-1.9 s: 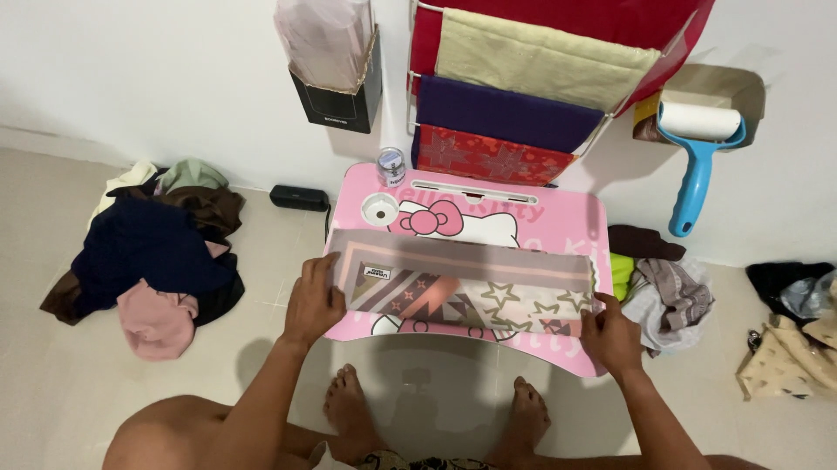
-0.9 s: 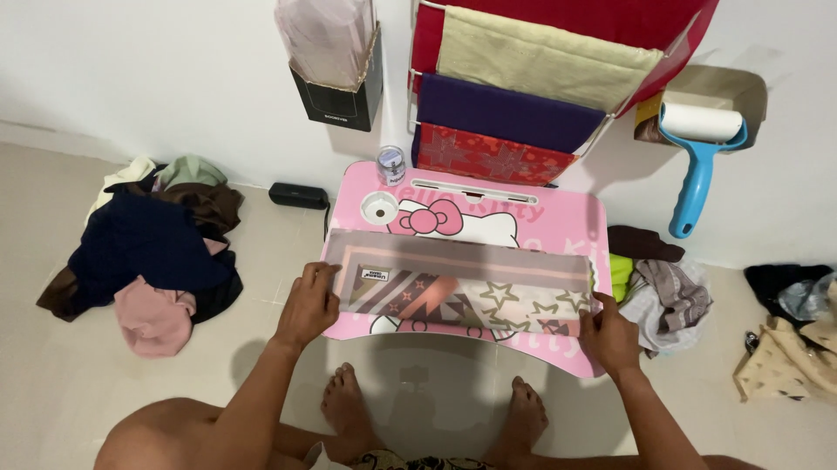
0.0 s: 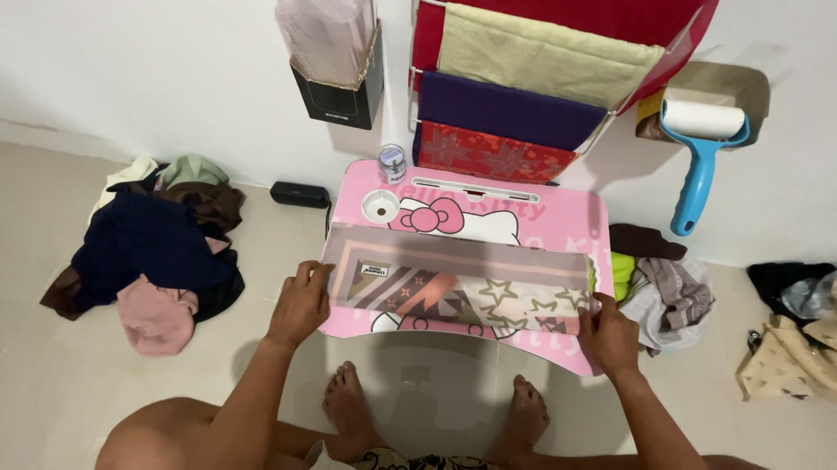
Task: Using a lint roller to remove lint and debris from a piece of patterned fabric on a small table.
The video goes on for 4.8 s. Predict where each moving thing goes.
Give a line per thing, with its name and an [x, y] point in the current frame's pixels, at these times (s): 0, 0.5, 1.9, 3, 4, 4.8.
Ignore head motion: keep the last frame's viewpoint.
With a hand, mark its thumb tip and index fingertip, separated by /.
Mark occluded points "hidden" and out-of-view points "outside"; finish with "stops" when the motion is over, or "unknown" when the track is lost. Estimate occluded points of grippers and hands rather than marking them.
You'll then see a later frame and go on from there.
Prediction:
left hand: [320, 291]/[330, 268] [361, 278]/[367, 260] [436, 268]/[439, 245] [415, 242]/[419, 230] [473, 282]/[464, 249] [476, 364]/[473, 309]
right hand: [581, 312]/[595, 299] [576, 297]/[592, 275] [570, 266]/[573, 249] [580, 263]/[593, 244] [561, 276]/[584, 249] [680, 188]/[703, 176]

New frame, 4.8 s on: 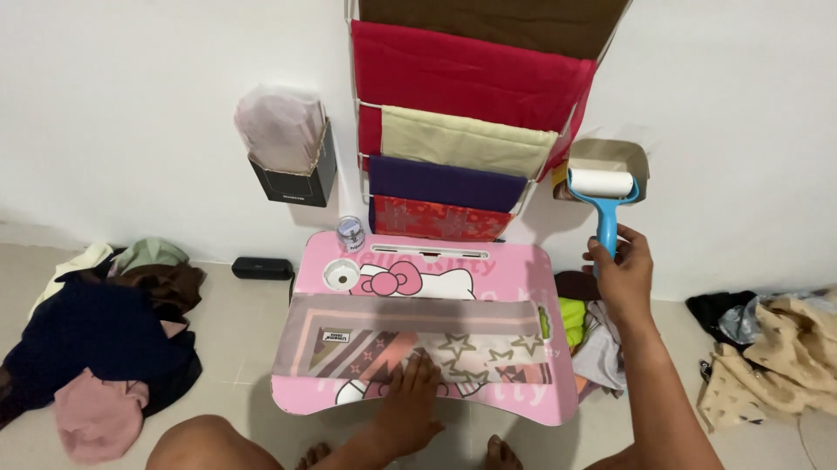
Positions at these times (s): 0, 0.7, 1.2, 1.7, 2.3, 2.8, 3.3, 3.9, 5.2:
blue-handled lint roller: [604, 204] [507, 296] [377, 348] [354, 321] [309, 309] [365, 352] [490, 352] [479, 325] [529, 326]
left hand: [445, 426]/[437, 368] [444, 420]/[453, 380] [444, 436]/[458, 385] [450, 426]/[461, 382] [439, 427]/[455, 385] [434, 450]/[451, 398] [428, 415]/[426, 382] [415, 367]/[410, 338] [414, 371]/[411, 336]
right hand: [594, 240]/[612, 229] [535, 320]/[533, 303] [384, 355]/[388, 347] [363, 328]/[363, 319] [316, 314]/[322, 306] [374, 357]/[373, 353] [507, 353]/[505, 345] [498, 326]/[497, 318] [549, 330]/[549, 323]

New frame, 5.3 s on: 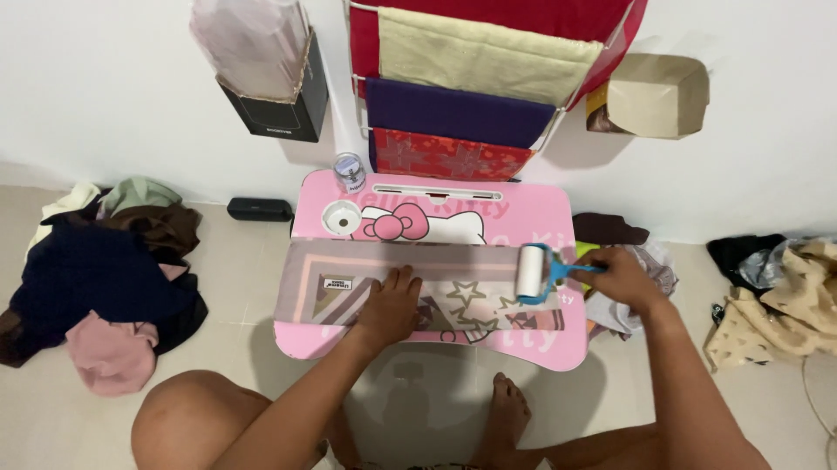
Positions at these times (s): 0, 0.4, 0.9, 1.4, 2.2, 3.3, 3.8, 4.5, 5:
blue-handled lint roller: [551, 272] [533, 282] [563, 305] [474, 278] [353, 290] [291, 297] [403, 273] [521, 291] [487, 268]
left hand: [420, 318]/[416, 282] [420, 318]/[416, 281] [419, 316]/[416, 282] [457, 377]/[464, 330] [436, 346]/[444, 317] [434, 356]/[443, 327] [369, 314]/[353, 285] [359, 298]/[341, 264] [407, 308]/[399, 271]
right hand: [573, 275]/[573, 267] [562, 290]/[559, 279] [585, 316]/[586, 308] [498, 285]/[499, 273] [380, 308]/[373, 286] [312, 307]/[315, 292] [429, 279]/[431, 275] [540, 292]/[551, 298] [509, 272]/[515, 268]

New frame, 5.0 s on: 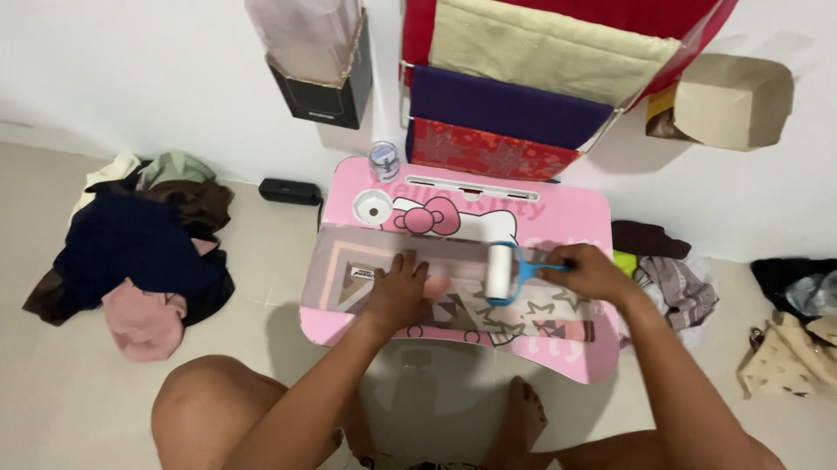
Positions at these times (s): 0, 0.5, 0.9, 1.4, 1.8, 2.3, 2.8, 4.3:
blue-handled lint roller: [518, 270] [575, 284] [597, 307] [574, 274] [603, 281] [587, 311] [536, 296] [369, 272]
left hand: [430, 304]/[425, 266] [429, 305]/[425, 267] [436, 312]/[429, 282] [436, 314]/[429, 281] [436, 314]/[428, 282] [435, 315]/[426, 281] [449, 371]/[471, 336] [424, 349]/[436, 317]
right hand: [541, 277]/[547, 273] [602, 290]/[602, 285] [620, 316]/[628, 312] [595, 283]/[599, 281] [628, 288]/[631, 284] [609, 324]/[614, 319] [559, 334]/[559, 302] [374, 296]/[377, 276]

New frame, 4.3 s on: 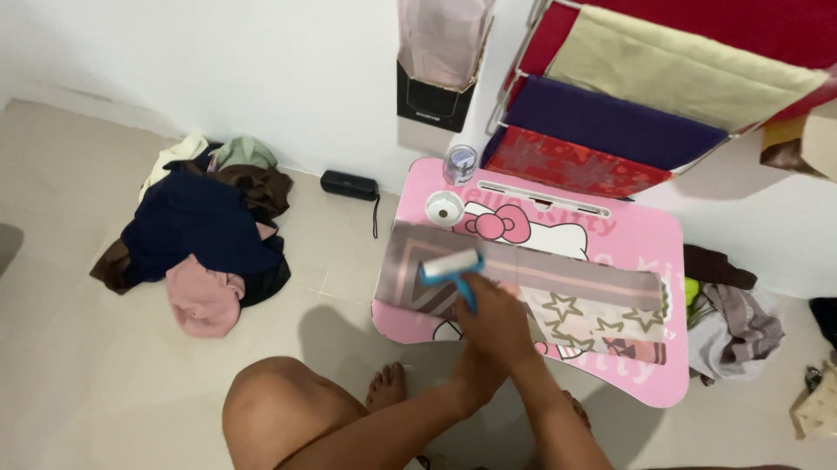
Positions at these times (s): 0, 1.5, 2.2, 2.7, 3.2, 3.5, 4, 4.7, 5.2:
blue-handled lint roller: [455, 275] [449, 237] [592, 284] [688, 305] [672, 318] [689, 323] [697, 306] [698, 305] [643, 327]
left hand: [492, 356]/[506, 326] [490, 308]/[484, 288] [458, 274]/[446, 241] stops
right hand: [461, 300]/[461, 280] [478, 251]/[472, 226] [616, 292]/[615, 282] [712, 306]/[727, 314] [696, 326]/[700, 319] [710, 333]/[721, 328] [722, 314]/[734, 309] [718, 312]/[732, 310] [666, 334]/[670, 325]

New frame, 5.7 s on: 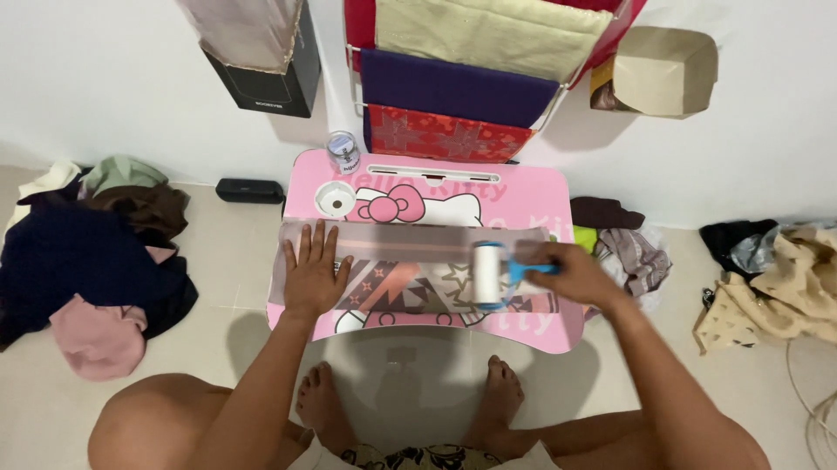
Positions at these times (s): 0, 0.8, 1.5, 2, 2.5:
blue-handled lint roller: [506, 272] [551, 259] [552, 244] [522, 248] [507, 257]
right hand: [522, 278]/[528, 268] [568, 261]/[581, 254] [574, 245]/[580, 242] [539, 253]/[549, 245] [528, 265]/[531, 253]

